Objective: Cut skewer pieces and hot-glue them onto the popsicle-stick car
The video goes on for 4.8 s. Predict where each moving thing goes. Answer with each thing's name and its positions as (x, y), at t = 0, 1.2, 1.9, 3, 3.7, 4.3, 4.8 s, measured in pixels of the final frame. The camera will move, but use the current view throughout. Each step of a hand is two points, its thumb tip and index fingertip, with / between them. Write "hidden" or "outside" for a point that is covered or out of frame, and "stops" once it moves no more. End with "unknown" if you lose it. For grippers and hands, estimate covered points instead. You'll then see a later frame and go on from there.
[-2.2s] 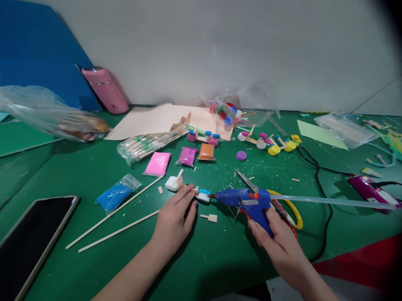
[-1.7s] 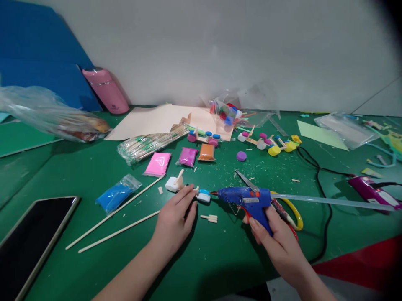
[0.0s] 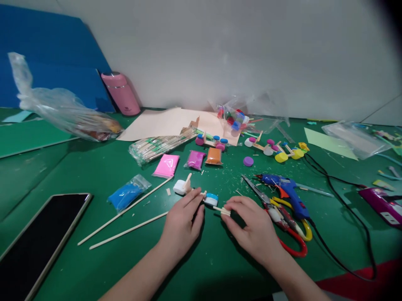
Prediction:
small glued bundle of skewer pieces: (224, 212) (216, 200) stops
right hand: (227, 216)/(223, 211) (218, 203)/(215, 198) (218, 202)/(216, 198) (223, 208)/(221, 197) (223, 203)/(218, 198) stops

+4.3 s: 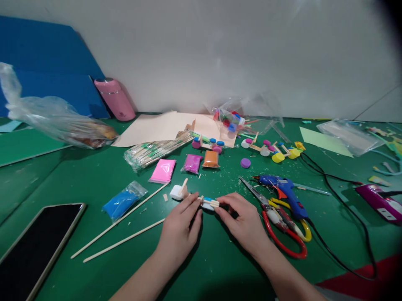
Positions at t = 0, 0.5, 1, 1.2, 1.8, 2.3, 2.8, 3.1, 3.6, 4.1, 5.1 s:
left hand: (200, 212)/(204, 200) (201, 212)/(204, 201) (200, 212)/(203, 200) (200, 212)/(203, 201) (199, 213)/(203, 201) (204, 206)/(207, 200) (202, 202)/(207, 199) (202, 203)/(207, 199) stops

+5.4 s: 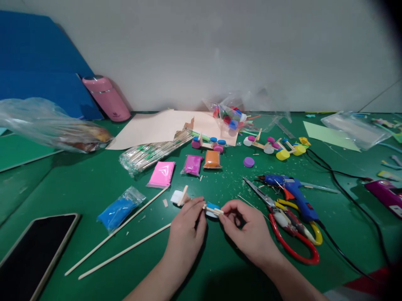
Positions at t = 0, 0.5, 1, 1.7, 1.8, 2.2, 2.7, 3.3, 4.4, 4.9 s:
small glued bundle of skewer pieces: (217, 212) (219, 209) (237, 201) (223, 234) (222, 234) (222, 236) (211, 238) (213, 243) (217, 245) (216, 247)
red and yellow handled scissors: (281, 219) (281, 219) (281, 219) (281, 219) (281, 219) (281, 219) (281, 217) (284, 243) (273, 269) (273, 272)
left hand: (203, 211)/(208, 206) (202, 211)/(208, 205) (200, 219)/(203, 197) (228, 242)/(231, 242) (227, 242)/(230, 242) (226, 241)/(228, 245) (214, 240)/(216, 243) (219, 248)/(219, 255) (219, 249)/(221, 267) (222, 248)/(218, 267)
right hand: (222, 216)/(221, 218) (220, 215)/(220, 212) (240, 204)/(240, 206) (228, 244)/(227, 252) (227, 245)/(225, 250) (224, 251)/(224, 255) (298, 235)/(289, 214) (286, 270)/(271, 228) outside/(254, 243) outside/(252, 244)

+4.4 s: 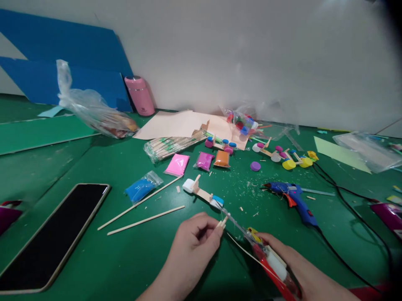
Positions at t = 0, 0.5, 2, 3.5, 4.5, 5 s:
red and yellow handled scissors: (267, 258) (267, 258) (266, 261) (262, 265) (261, 271) (260, 266)
left hand: (224, 226)/(223, 241) (227, 225)/(221, 239) (225, 227)/(218, 240) (227, 223)/(225, 240) (228, 228)/(228, 235) (226, 226)/(225, 236)
right hand: (270, 300)/(252, 235) outside/(251, 235) outside/(247, 245) outside/(242, 248) outside/(239, 254) outside/(239, 249)

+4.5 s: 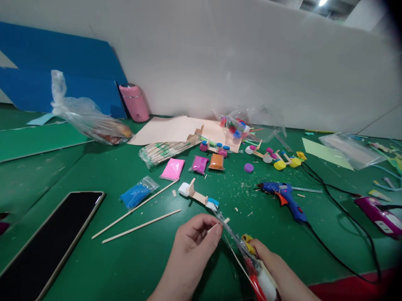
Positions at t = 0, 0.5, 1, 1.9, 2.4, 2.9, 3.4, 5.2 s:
small glued bundle of skewer pieces: (222, 223) (221, 222) (222, 225) (219, 223) (221, 225) (212, 226) (218, 225) (215, 223)
left hand: (222, 227)/(223, 234) (221, 225)/(219, 235) (223, 227)/(219, 239) (220, 224)/(220, 235) (222, 225)/(221, 238) (217, 226)/(220, 239) (214, 236)/(221, 237) (211, 235)/(217, 232)
right hand: (245, 300)/(235, 254) outside/(234, 249) outside/(232, 255) outside/(235, 247) (238, 294)/(232, 253) (248, 291)/(233, 261) unknown

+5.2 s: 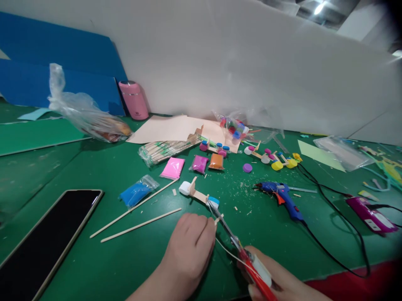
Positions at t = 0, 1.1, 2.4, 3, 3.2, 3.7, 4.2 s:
small glued bundle of skewer pieces: (217, 221) (223, 225) (226, 237) (219, 228) (216, 230) (219, 227) (218, 226)
left hand: (213, 233)/(219, 229) (224, 226)/(219, 240) (223, 241)/(220, 251) (222, 234)/(217, 238) (217, 234)/(223, 238) (217, 236)/(229, 235) (218, 235)/(228, 234)
right hand: (247, 287)/(237, 268) (253, 290)/(237, 250) (252, 274)/(252, 248) (246, 283)/(241, 242) (247, 289)/(240, 252) (246, 281)/(236, 250) (241, 278)/(236, 253)

